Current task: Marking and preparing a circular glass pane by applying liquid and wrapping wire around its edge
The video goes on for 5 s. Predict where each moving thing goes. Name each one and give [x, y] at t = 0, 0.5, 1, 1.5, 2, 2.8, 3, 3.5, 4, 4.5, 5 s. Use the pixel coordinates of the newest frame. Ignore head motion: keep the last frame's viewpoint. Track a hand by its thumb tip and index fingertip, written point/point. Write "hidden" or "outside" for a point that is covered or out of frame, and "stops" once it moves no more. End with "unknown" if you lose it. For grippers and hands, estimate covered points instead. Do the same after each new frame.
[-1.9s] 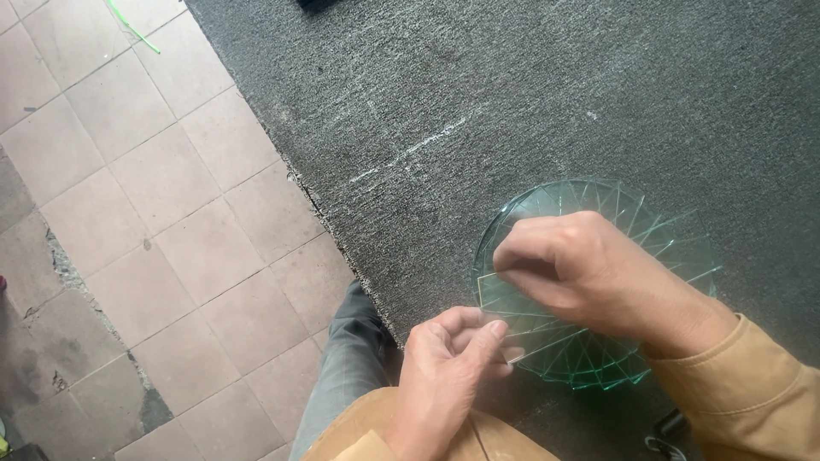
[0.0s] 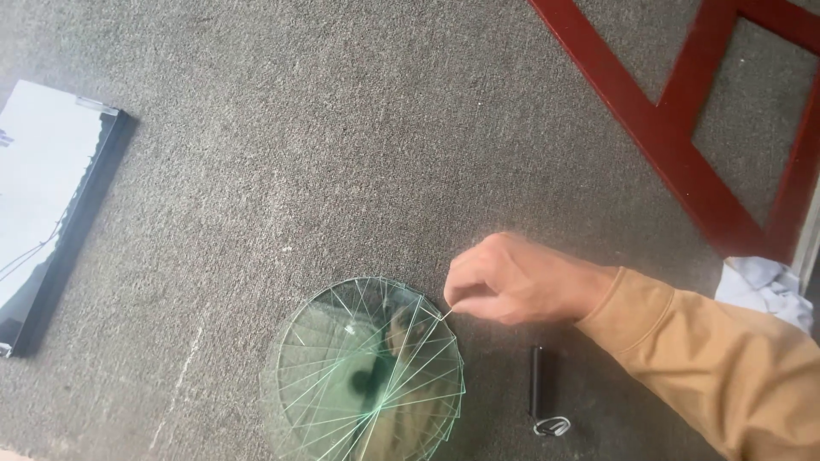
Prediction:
small L-shaped clear spacer piece: [447, 312] [446, 310] [444, 308] [443, 304] [443, 304] [443, 303] [442, 304] [442, 303] [521, 267] [523, 282] [523, 282]
small black flashlight with white strap: [542, 382] [542, 382] [542, 382] [542, 382] [542, 382] [542, 382] [542, 382] [542, 382] [542, 382] [543, 391] [358, 441]
right hand: [452, 301]/[440, 310] [452, 297]/[442, 306] [457, 297]/[466, 307] [456, 290]/[467, 302] [454, 293]/[461, 304] [450, 294]/[462, 306] [450, 293]/[462, 307] [451, 292]/[464, 306] [526, 287]/[537, 274] [538, 402]/[556, 384] [368, 460]/[381, 436]

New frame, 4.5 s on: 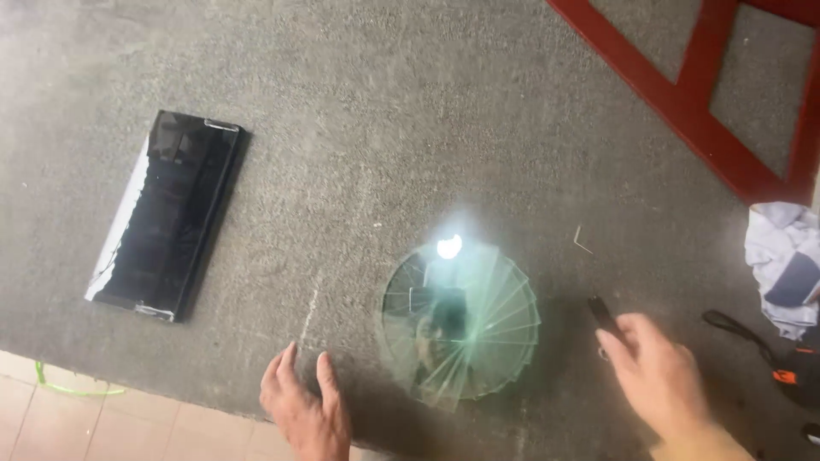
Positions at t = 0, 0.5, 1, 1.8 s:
small black flashlight with white strap: [607, 325] [479, 342] [462, 323] [471, 318]
left hand: [324, 359]/[289, 346] [343, 282]/[305, 261] stops
right hand: [603, 337]/[616, 325] [482, 363]/[490, 346] [467, 342]/[474, 330] [475, 341]/[485, 324]

